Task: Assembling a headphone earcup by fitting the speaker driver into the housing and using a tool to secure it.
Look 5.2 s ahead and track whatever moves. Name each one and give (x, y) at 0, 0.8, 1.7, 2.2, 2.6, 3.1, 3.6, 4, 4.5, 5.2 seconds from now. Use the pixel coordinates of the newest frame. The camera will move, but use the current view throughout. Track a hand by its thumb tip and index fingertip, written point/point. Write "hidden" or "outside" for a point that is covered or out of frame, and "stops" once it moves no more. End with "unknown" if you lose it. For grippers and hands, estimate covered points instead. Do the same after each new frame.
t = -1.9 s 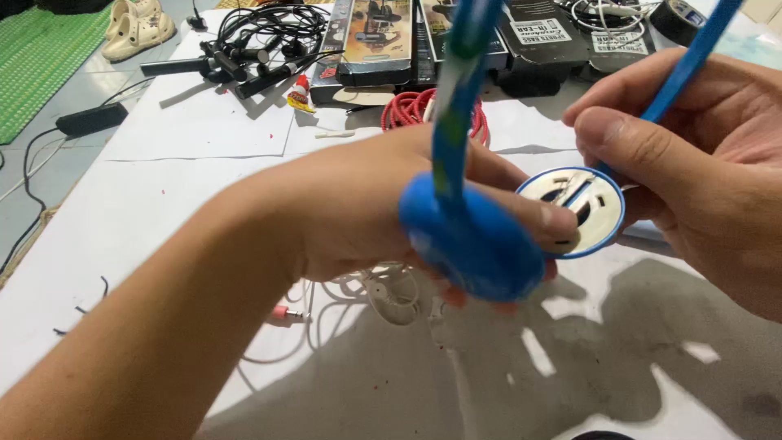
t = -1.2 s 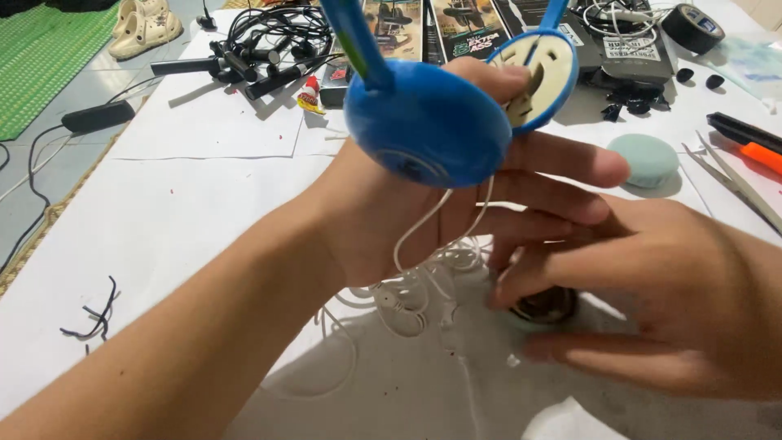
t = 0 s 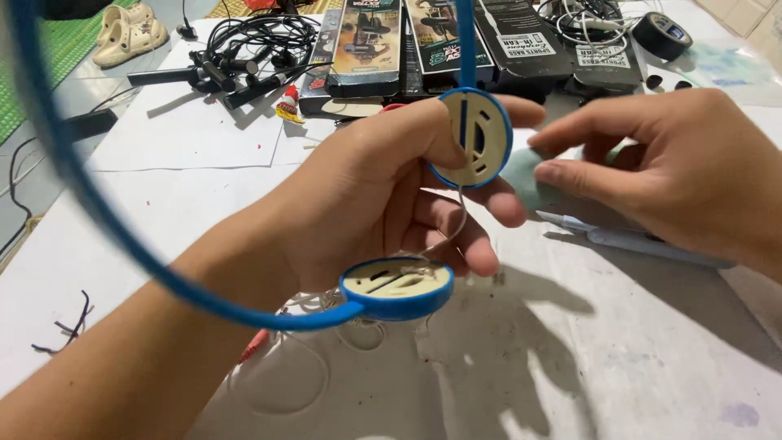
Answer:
blue headphones: (409, 214) (514, 196) (525, 236) (521, 215) (518, 221) (524, 220) stops
light blue toothbrush: (635, 241) (593, 200) (563, 183) (567, 181) (563, 212) (539, 210) (518, 195) (506, 202) (514, 183) (512, 191)
round mint-green cap: (529, 177) (508, 172) stops
left hand: (453, 150)/(538, 127) (479, 124)/(463, 163) (500, 101)/(500, 209) (471, 79)/(462, 197) (467, 91)/(458, 185) (464, 96)/(465, 179) (465, 102)/(468, 188) (464, 102)/(465, 187) (464, 106)/(475, 184) (467, 106)/(474, 184)
right hand: (542, 172)/(537, 157) (559, 210)/(539, 200) (522, 194)/(501, 144) (536, 186)/(526, 163) (544, 221)/(507, 203) (516, 229)/(499, 194) (517, 211)/(510, 180) (514, 221)/(507, 200) (517, 205)/(517, 184) (516, 213)/(514, 190)

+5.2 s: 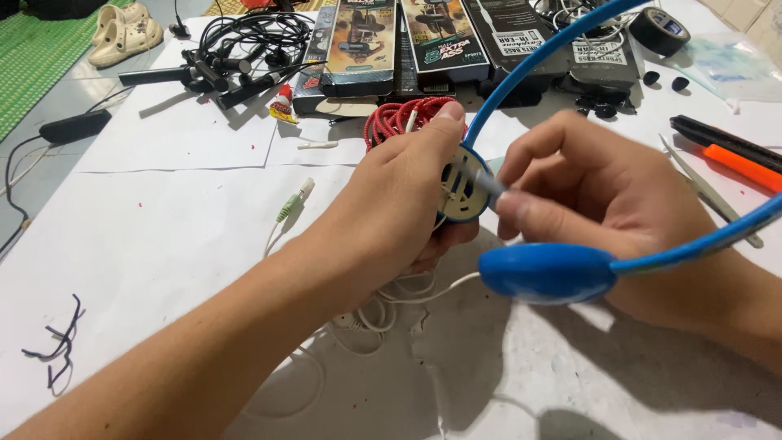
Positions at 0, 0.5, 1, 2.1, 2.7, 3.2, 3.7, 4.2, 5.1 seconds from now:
blue headphones: (516, 220) (513, 219) (515, 219) (516, 223) (518, 222) (517, 222) (521, 230) (523, 232) (531, 243)
light blue toothbrush: (499, 189) (490, 207) (498, 191) (495, 202) (492, 208) (493, 208) (493, 208) (500, 187) (501, 198)
left hand: (457, 103)/(465, 182) (457, 103)/(455, 199) (456, 104)/(466, 177) (458, 98)/(465, 189) (457, 96)/(462, 181) (462, 90)/(466, 199) (463, 98)/(468, 182) (468, 97)/(472, 203) (476, 81)/(487, 237)
right hand: (508, 211)/(505, 188) (496, 227)/(492, 209) (506, 209)/(506, 192) (504, 217)/(500, 200) (499, 229)/(494, 214) (499, 230)/(497, 214) (496, 229)/(502, 218) (505, 205)/(511, 190) (509, 216)/(510, 200)

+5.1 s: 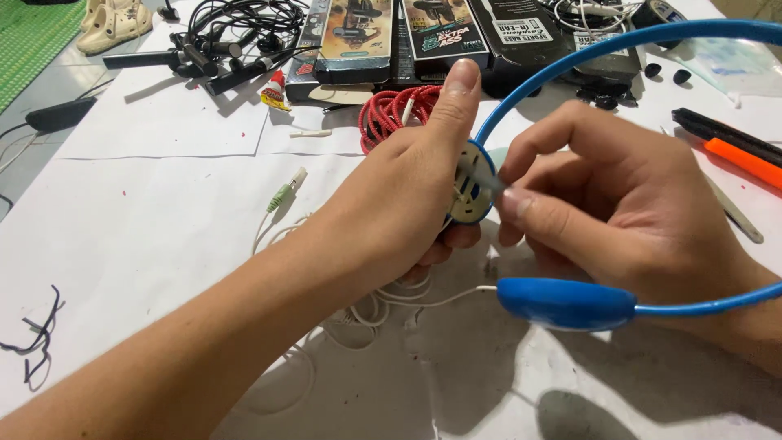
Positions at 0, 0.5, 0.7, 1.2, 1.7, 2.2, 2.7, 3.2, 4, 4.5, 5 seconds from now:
light blue toothbrush: (500, 187) (495, 193) (497, 196) (503, 188) (500, 202) (499, 205) (499, 195) (503, 186) (501, 188) (504, 186) (504, 178)
left hand: (476, 61)/(485, 227) (473, 65)/(480, 230) (471, 66)/(483, 226) (471, 75)/(479, 218) (467, 74)/(473, 214) (465, 78)/(470, 213) (468, 78)/(476, 209) (470, 80)/(474, 210) (470, 85)/(471, 212) (484, 85)/(474, 227) (477, 81)/(461, 188)
right hand: (507, 206)/(508, 190) (503, 209)/(504, 194) (504, 211)/(507, 200) (506, 204)/(509, 195) (508, 218)/(507, 205) (507, 222)/(502, 211) (507, 213)/(504, 207) (511, 203)/(512, 196) (510, 209)/(505, 186) (518, 200)/(494, 157) (510, 195)/(487, 158)

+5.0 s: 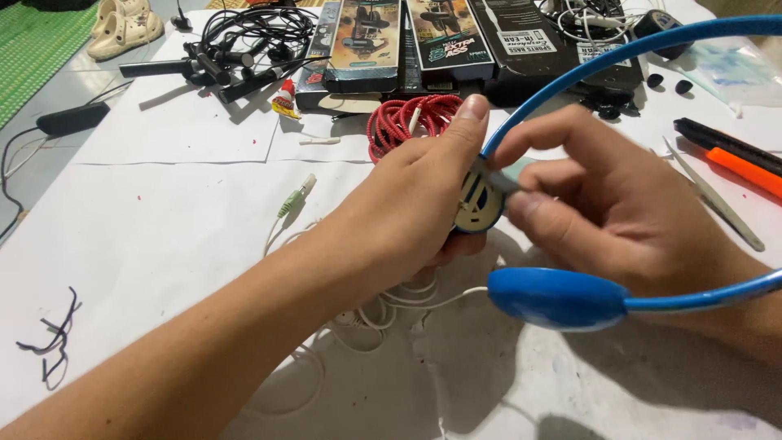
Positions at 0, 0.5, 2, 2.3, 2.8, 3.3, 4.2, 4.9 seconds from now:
blue headphones: (528, 240) (524, 235) (531, 239) (536, 243) (537, 236) (536, 227) (539, 234) (545, 233)
light blue toothbrush: (510, 187) (501, 201) (519, 217) (540, 234) (529, 186) (526, 181) (527, 187) (517, 176)
left hand: (484, 94)/(468, 197) (480, 83)/(470, 191) (481, 92)/(472, 198) (484, 87)/(462, 199) (481, 116)/(490, 194) (488, 198)/(472, 215) (490, 215)/(483, 243) (503, 231)/(508, 228)
right hand: (515, 204)/(493, 168) (511, 222)/(487, 187) (524, 238)/(478, 190) (525, 251)/(483, 205) (533, 201)/(494, 158) (534, 201)/(493, 151) (532, 200)/(486, 159) (522, 189)/(478, 147)

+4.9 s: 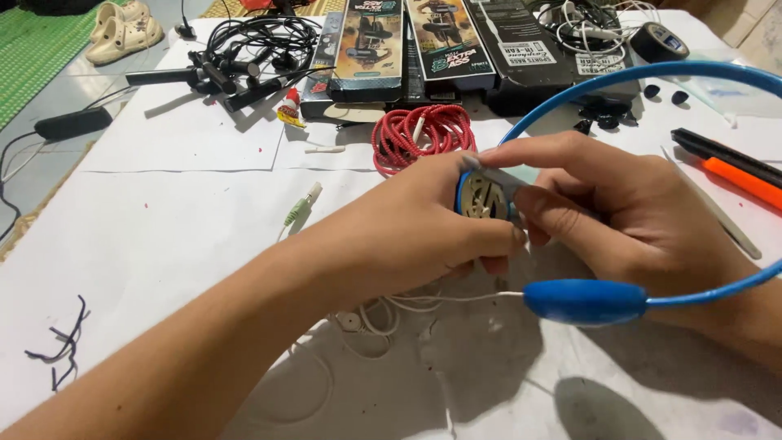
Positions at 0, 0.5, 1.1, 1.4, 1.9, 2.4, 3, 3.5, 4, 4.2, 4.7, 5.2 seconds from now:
blue headphones: (547, 242) (531, 243) (511, 245) (520, 255) (512, 268) (514, 254) (517, 267) (512, 255) (514, 248) (515, 253) (519, 257) (523, 249)
light blue toothbrush: (519, 186) (534, 189) (548, 211) (550, 220) (551, 216) (544, 218) (539, 231) (525, 219) (518, 216) (522, 215) (517, 212) (525, 205)
left hand: (507, 239)/(510, 236) (470, 160)/(504, 225) (468, 154)/(474, 196) (479, 165)/(473, 202) (489, 156)/(476, 207) (483, 159)/(460, 196) (485, 165)/(481, 213) (479, 176)/(483, 215) (486, 154)/(479, 208) (484, 154)/(472, 213) (492, 129)/(486, 215) (481, 195)/(474, 201)
right hand: (524, 199)/(480, 157) (536, 201)/(491, 172) (544, 227)/(498, 203) (564, 239)/(511, 214) (560, 232)/(499, 199) (546, 230)/(500, 209) (522, 260)/(499, 236) (526, 234)/(503, 217) (522, 237)/(505, 220) (520, 233)/(509, 218) (519, 229)/(503, 210) (532, 218)/(515, 203)

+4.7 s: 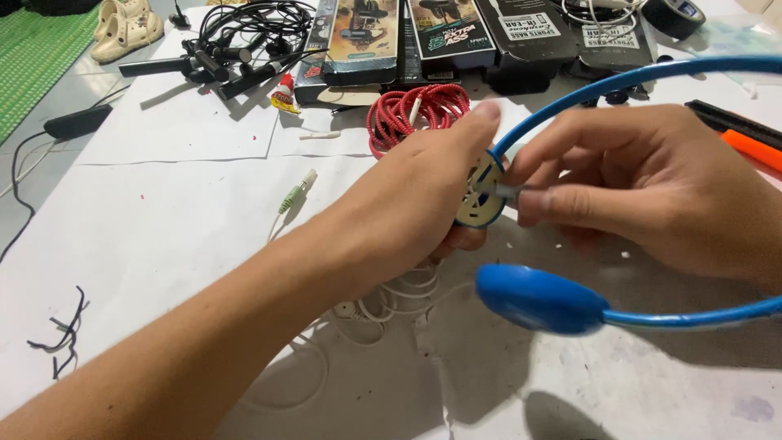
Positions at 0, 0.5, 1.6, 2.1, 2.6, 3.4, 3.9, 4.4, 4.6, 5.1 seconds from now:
blue headphones: (525, 237) (530, 229) (526, 225) (524, 229) (521, 208) (519, 206) (520, 212) stops
left hand: (494, 101)/(490, 194) (484, 173)/(477, 181) (505, 151)/(475, 196) (510, 148)/(482, 192) (495, 147)/(498, 178) (486, 149)/(494, 171) (498, 123)/(484, 176) (497, 127)/(490, 181) (494, 129)/(489, 177) (495, 127)/(497, 182)
right hand: (526, 210)/(509, 191) (540, 199)/(522, 183) (531, 222)/(513, 210) (532, 221)/(513, 202) (524, 205)/(516, 182) (529, 216)/(508, 196) (530, 197)/(519, 180) (519, 205)/(513, 186) stops

